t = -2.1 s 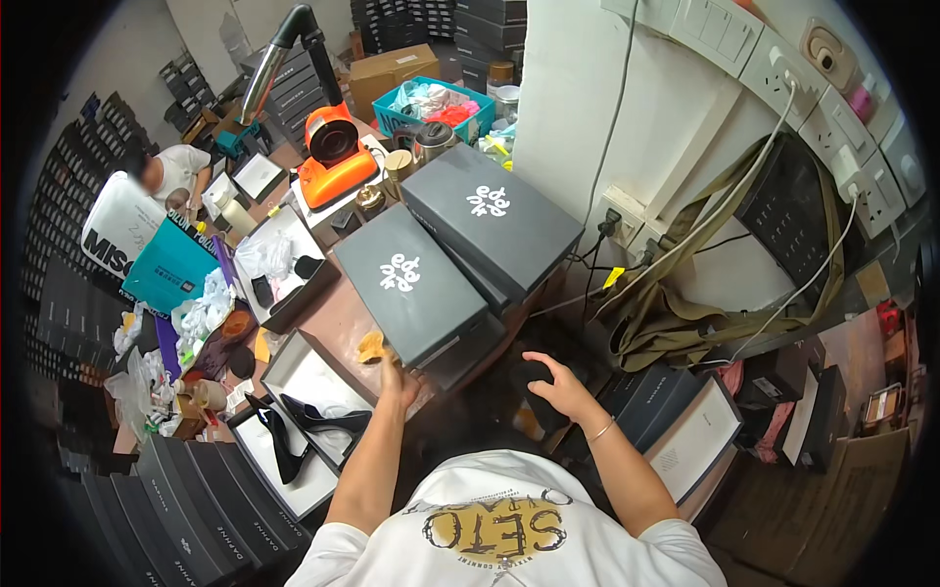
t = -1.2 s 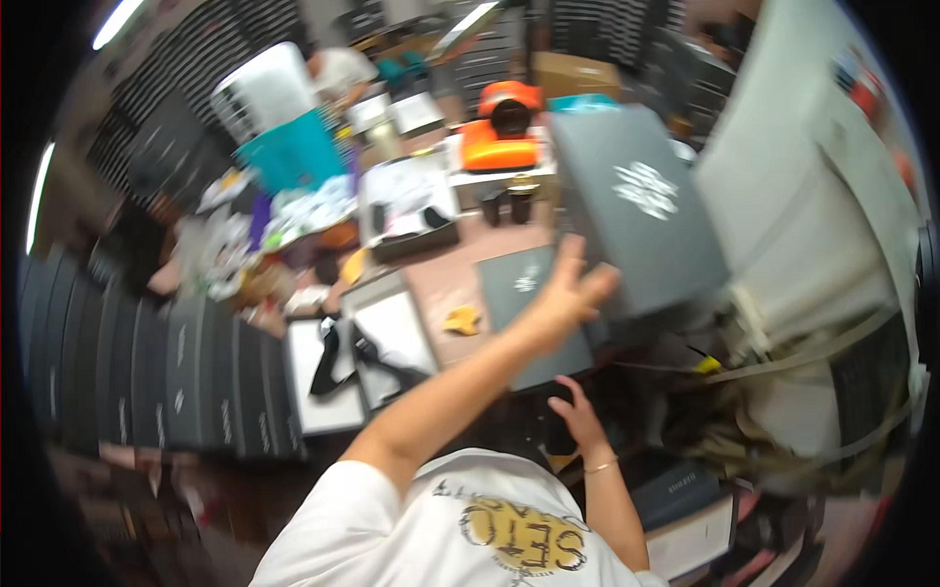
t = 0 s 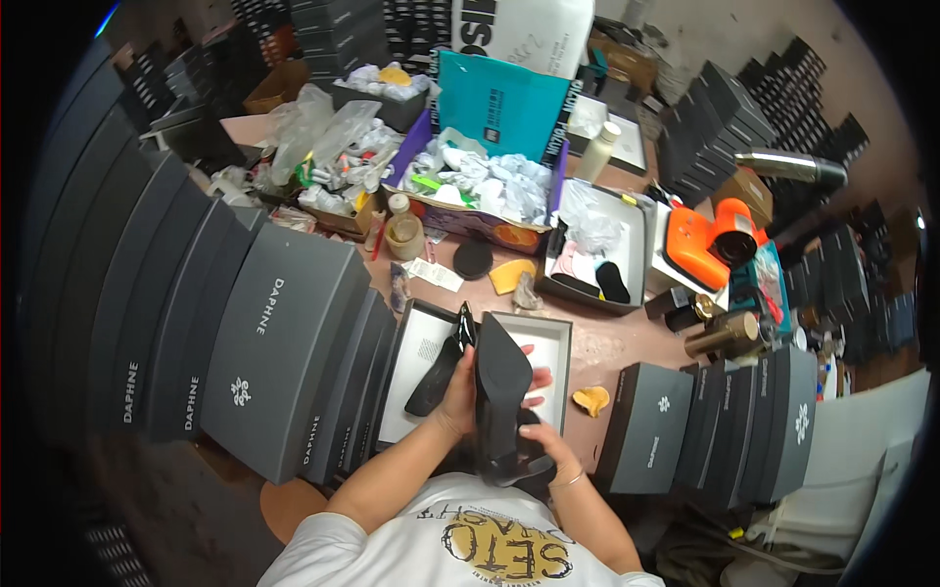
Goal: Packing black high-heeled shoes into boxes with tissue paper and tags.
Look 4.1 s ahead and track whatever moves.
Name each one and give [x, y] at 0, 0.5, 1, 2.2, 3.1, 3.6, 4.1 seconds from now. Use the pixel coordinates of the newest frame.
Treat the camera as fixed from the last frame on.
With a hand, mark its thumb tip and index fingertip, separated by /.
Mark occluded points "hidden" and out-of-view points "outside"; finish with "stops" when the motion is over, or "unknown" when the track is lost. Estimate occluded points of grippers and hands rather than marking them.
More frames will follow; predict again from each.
black high-heeled shoe: [499, 393] [474, 408] [469, 378] [458, 423] [495, 384] [473, 343] [493, 325]
black polishing sponge: [530, 436] [511, 452] [466, 258] [461, 388] [530, 380] [506, 409] [514, 399]
left hand: [465, 341]/[532, 352] [451, 377]/[484, 374] [460, 354]/[491, 356] [448, 364]/[480, 366] [475, 363]/[506, 371] [460, 322]/[477, 333] [465, 328]/[500, 339]
right hand: [520, 422]/[509, 417] [522, 457]/[510, 441] [468, 265]/[462, 251] [474, 411]/[458, 395] [556, 405]/[540, 370] [510, 434]/[493, 412] [520, 401]/[515, 365]

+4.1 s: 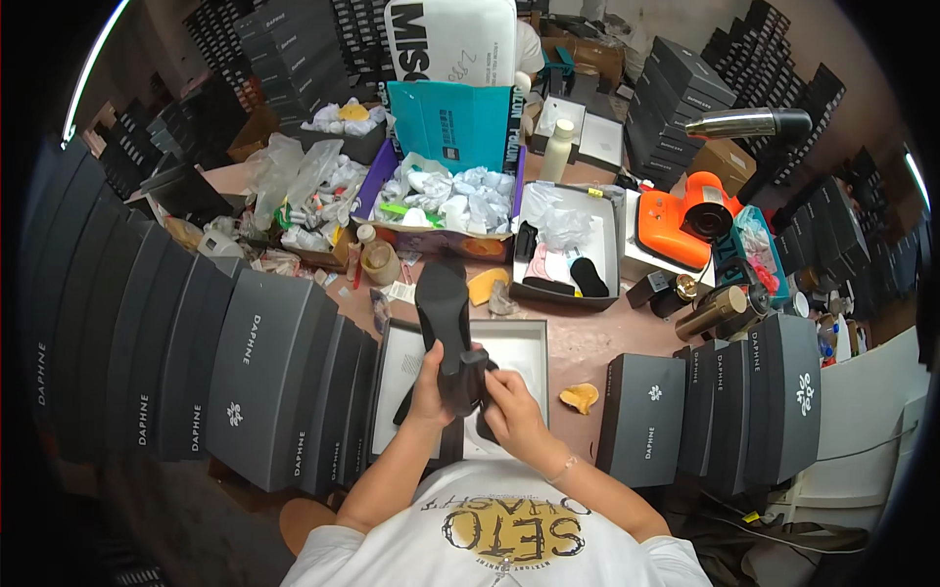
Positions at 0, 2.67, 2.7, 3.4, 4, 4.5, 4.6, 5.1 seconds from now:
black high-heeled shoe: [449, 335] [491, 411] [492, 411] [496, 392] stops
black high-heeled shoe: [404, 406] [428, 370] [431, 369] [426, 468] [437, 427] [464, 465] [421, 456] [456, 394]
black polishing sponge: [486, 404] [524, 425] [526, 424] hidden hidden hidden [494, 505] [475, 434]
left hand: [431, 340]/[469, 347] [425, 406]/[412, 394] [426, 405]/[415, 396] [441, 445]/[475, 453] [460, 427]/[479, 424] [433, 415]/[456, 420] [424, 415]/[450, 422] [439, 403]/[459, 396]
right hand: [493, 405]/[482, 371] [516, 425]/[521, 414] [515, 423]/[517, 407] [464, 470]/[442, 453] [464, 469]/[444, 446] [461, 462]/[460, 449] [474, 494]/[458, 491] [461, 446]/[474, 413]

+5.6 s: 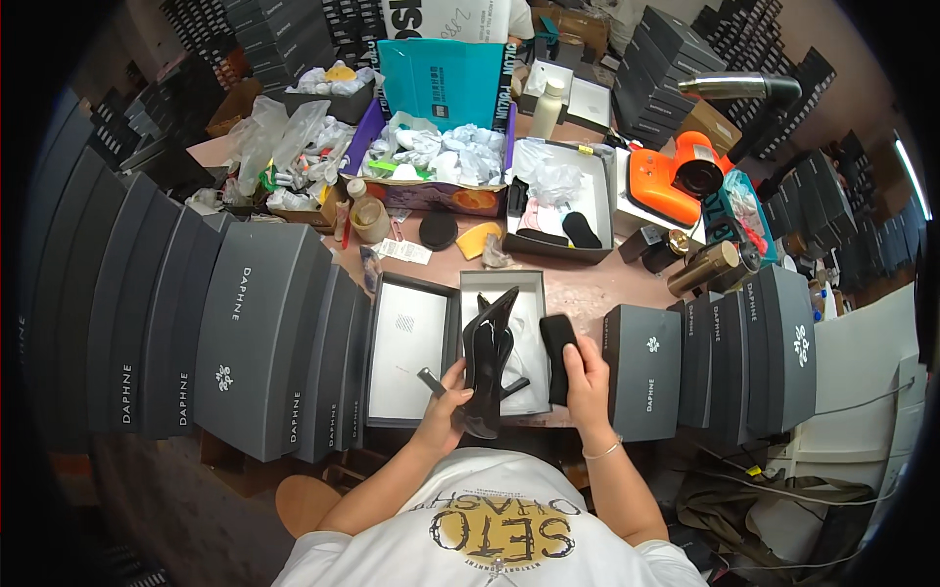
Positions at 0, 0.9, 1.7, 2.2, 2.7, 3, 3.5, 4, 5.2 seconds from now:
black high-heeled shoe: [486, 360] [461, 362] [449, 318] [470, 318] [477, 341] [490, 344] [436, 303] [471, 344] [477, 313]
black polishing sponge: [558, 352] [464, 329] [485, 377] [460, 395] [558, 364] [492, 331] [530, 342] [513, 273] [561, 347]
left hand: [465, 391]/[468, 359] [418, 360]/[456, 345] [401, 355]/[427, 321] [450, 365]/[429, 329] [493, 342]/[511, 329] [502, 342]/[518, 341] [440, 327]/[426, 297] [461, 359]/[448, 331] [470, 331]/[480, 320]
right hand: [560, 348]/[557, 330] [462, 342]/[454, 327] [469, 380]/[473, 355] [446, 406]/[452, 384] [567, 370]/[568, 340] [505, 341]/[507, 331] [528, 335]/[531, 322] [525, 289]/[513, 273] [559, 335]/[552, 301]

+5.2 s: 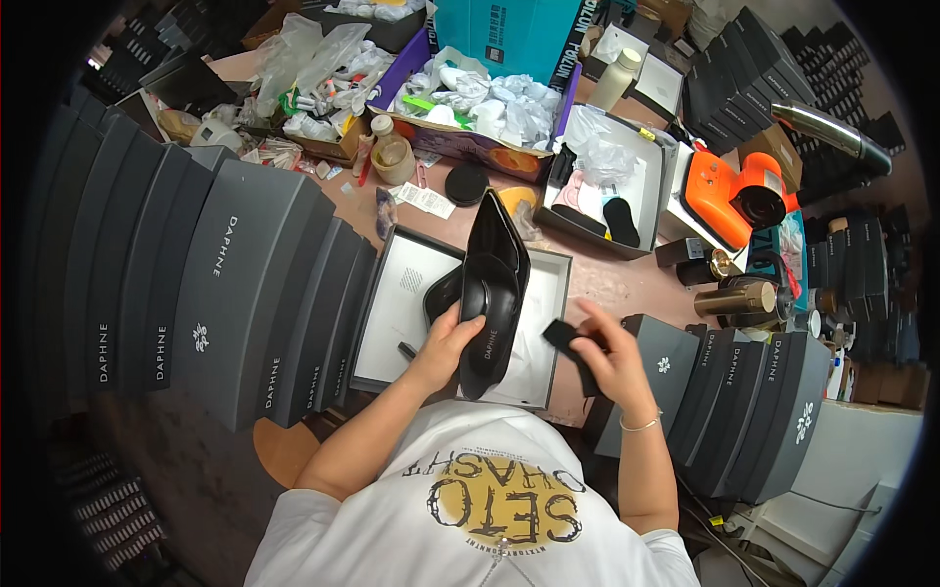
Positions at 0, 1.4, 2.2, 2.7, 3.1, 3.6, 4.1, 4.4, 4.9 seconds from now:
black high-heeled shoe: [441, 298] [441, 298] [452, 318] [450, 312] [450, 318] [450, 310] [448, 308] [446, 312] [451, 317]
black high-heeled shoe: [492, 291] [518, 323] stops
black polishing sponge: [573, 352] [586, 271] stops
white foam toe insert: hidden hidden [436, 116] [436, 116] [436, 116] [492, 85] [459, 130] [445, 91] [445, 91]
white foam toe insert: hidden hidden hidden hidden hidden hidden hidden [449, 112] [535, 99]
left hand: [480, 318]/[493, 304] [490, 329]/[492, 311] [451, 340]/[436, 312] [444, 346]/[433, 314] [443, 352]/[432, 320] [444, 342]/[433, 311] [438, 339]/[431, 311] [436, 343]/[426, 312] [443, 346]/[429, 313]
right hand: [575, 345]/[578, 307] [518, 324]/[535, 292] [462, 101]/[458, 80] [514, 103]/[514, 96] [499, 124]/[497, 114] [491, 95]/[505, 92] [459, 138]/[472, 124] [442, 126]/[456, 114] [537, 103]/[548, 95]

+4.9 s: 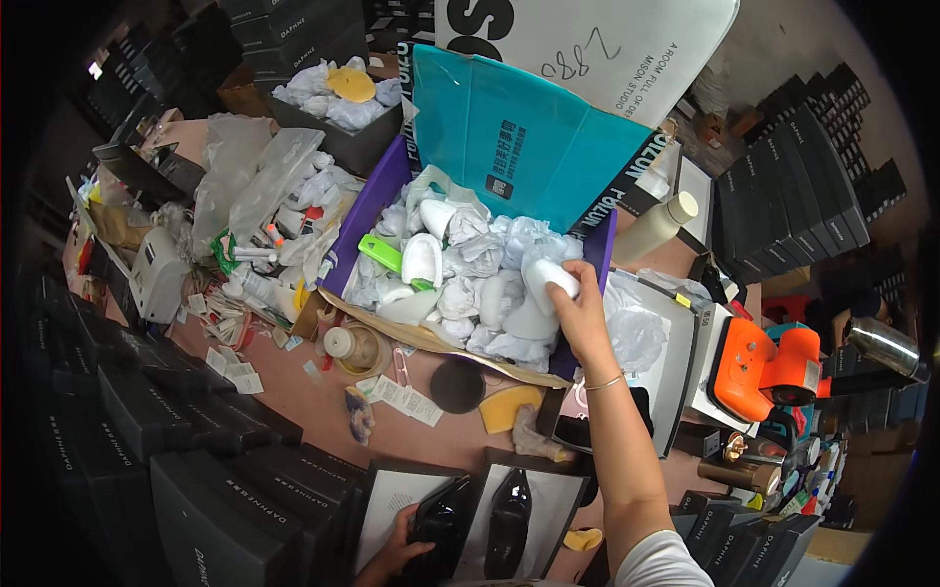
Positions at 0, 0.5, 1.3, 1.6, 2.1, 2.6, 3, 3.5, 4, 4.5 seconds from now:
white foam toe insert: [551, 282] [559, 293] [571, 310] [571, 310] [571, 310] hidden hidden hidden hidden hidden
white foam toe insert: hidden hidden hidden hidden hidden hidden [558, 281] [558, 281] [611, 287] [533, 327]
crumpled white tissue wad: hidden hidden hidden hidden [383, 297] [463, 242] [525, 340] [523, 344] [521, 348] hidden
right hand: [551, 282]/[565, 262] [409, 291]/[408, 254] [464, 255]/[465, 225] [487, 288]/[486, 276] [404, 306]/[393, 284] [467, 248]/[465, 220] [532, 346]/[521, 320] [515, 321]/[506, 305] [604, 294]/[615, 269] [525, 355]/[525, 327]

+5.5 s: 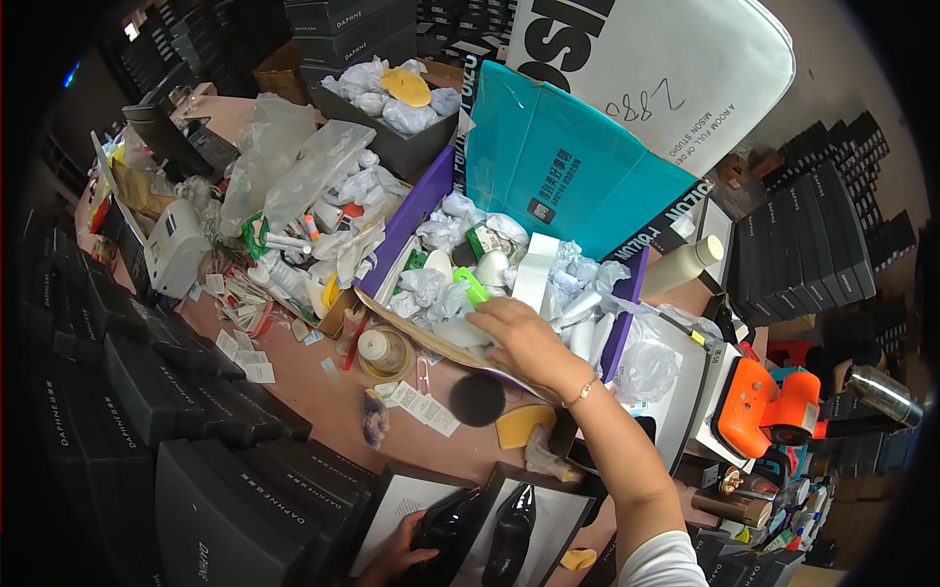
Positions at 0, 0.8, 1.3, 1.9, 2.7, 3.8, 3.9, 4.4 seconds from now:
white paper strip: [535, 273] [597, 259] [572, 291] hidden hidden hidden hidden hidden
right hand: [489, 344]/[477, 319] [545, 302]/[556, 283] [459, 302]/[470, 276] [555, 325]/[554, 288] [535, 362]/[534, 345] [526, 240]/[517, 231] [523, 238]/[515, 228] [534, 302]/[536, 288]

